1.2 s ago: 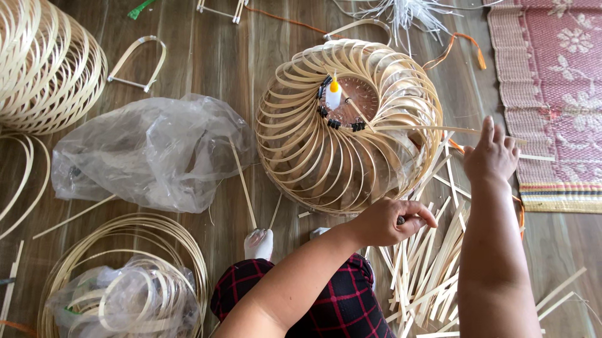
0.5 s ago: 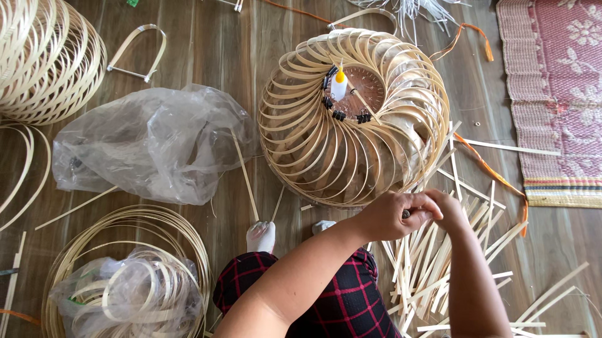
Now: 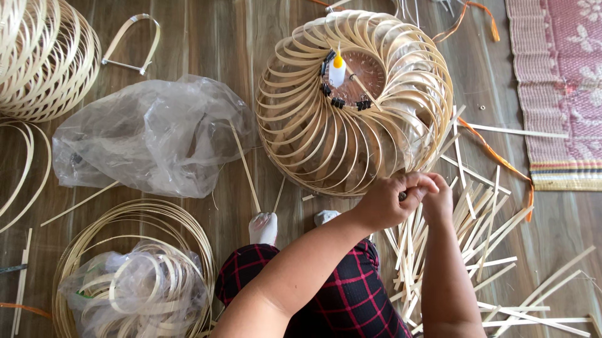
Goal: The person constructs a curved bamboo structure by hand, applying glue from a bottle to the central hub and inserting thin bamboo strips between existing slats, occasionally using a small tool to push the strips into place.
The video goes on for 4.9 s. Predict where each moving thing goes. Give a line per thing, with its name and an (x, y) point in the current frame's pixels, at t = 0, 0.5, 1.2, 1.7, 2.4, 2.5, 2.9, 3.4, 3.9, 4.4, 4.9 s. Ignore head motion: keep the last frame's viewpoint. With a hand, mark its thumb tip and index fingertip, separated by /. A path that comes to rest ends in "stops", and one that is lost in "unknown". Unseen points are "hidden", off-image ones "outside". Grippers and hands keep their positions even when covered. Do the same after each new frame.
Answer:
knife with wooden handle: (403, 196) (407, 184) (431, 167) (440, 166) (469, 180) (441, 187) (479, 190) (413, 261) hidden hidden hidden
thin bamboo strip: (406, 136) (408, 132) (415, 133) (417, 133) (432, 133) (432, 133) hidden hidden hidden hidden hidden
left hand: (425, 190)/(432, 187) (418, 185)/(428, 180) (412, 171)/(418, 168) (414, 170)/(420, 168) (439, 202)/(441, 188) (432, 205)/(430, 168) (309, 186)/(311, 169) (215, 249)/(220, 243) (240, 234)/(244, 226) (272, 198)/(272, 191) (278, 207)/(282, 202)
right hand: (419, 184)/(420, 178) (422, 177)/(424, 175) (412, 175)/(415, 175) (408, 176)/(413, 174) (378, 203)/(383, 194) (382, 197)/(389, 185) (444, 190)/(445, 186) (408, 230)/(417, 224) (387, 243)/(389, 235) (363, 223)/(367, 208) (368, 197)/(371, 184)

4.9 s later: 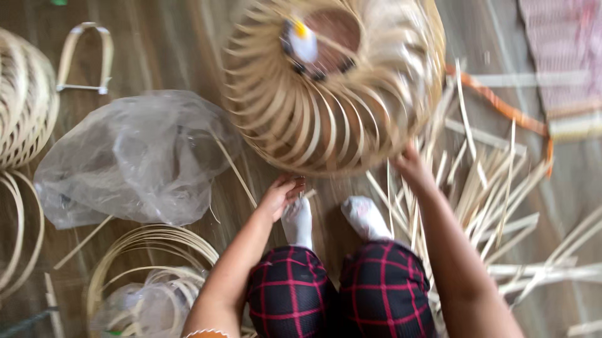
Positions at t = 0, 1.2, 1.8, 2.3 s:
left hand: (295, 181)/(298, 175) (361, 188)/(378, 158) (384, 160)/(408, 130) (363, 172)/(389, 142)
right hand: (389, 154)/(390, 139) (430, 103)/(420, 97) (412, 121)/(415, 126) (400, 132)/(407, 135)

